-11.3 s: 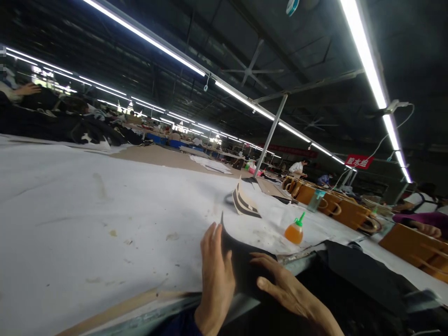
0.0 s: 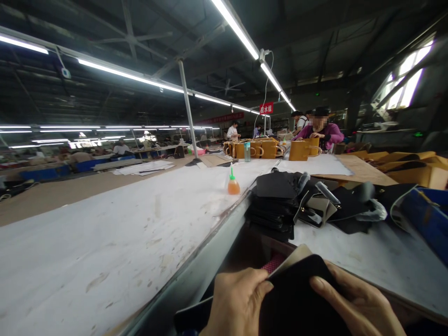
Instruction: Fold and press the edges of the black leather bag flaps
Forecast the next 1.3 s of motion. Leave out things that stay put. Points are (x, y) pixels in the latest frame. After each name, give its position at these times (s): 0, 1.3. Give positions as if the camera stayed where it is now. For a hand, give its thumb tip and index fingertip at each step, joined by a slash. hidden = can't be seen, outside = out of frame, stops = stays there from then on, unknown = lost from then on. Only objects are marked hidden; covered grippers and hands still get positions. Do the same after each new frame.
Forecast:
black leather bag flap: (294, 301) (305, 308)
left hand: (263, 280)/(271, 289) (293, 279)/(294, 282)
right hand: (307, 291)/(302, 272) (315, 288)/(319, 302)

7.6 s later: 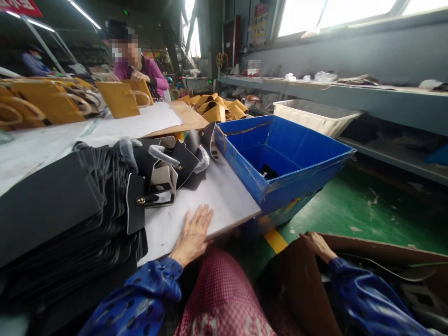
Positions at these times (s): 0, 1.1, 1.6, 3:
cardboard box of bag parts: (350, 289) (347, 299) stops
right hand: (297, 235)/(301, 240) (277, 273)/(277, 265) (309, 283)/(302, 263) (178, 69)/(179, 90)

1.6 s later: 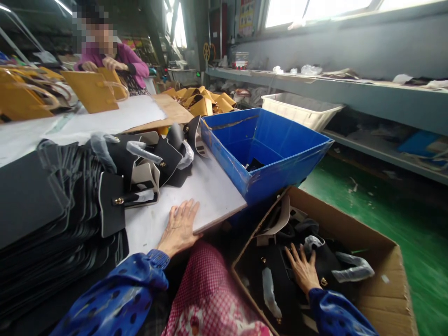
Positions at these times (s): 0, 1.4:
right hand: (294, 268)/(288, 251) (135, 50)/(144, 77)

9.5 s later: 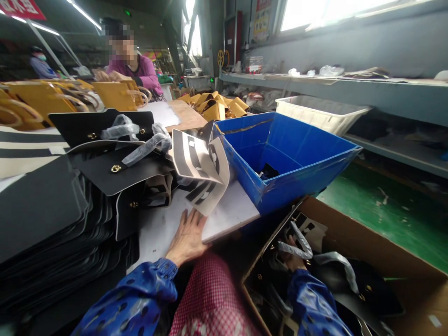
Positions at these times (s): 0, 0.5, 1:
bunch of black bag panels with wrapped handles: (308, 261) (293, 234) (251, 159)

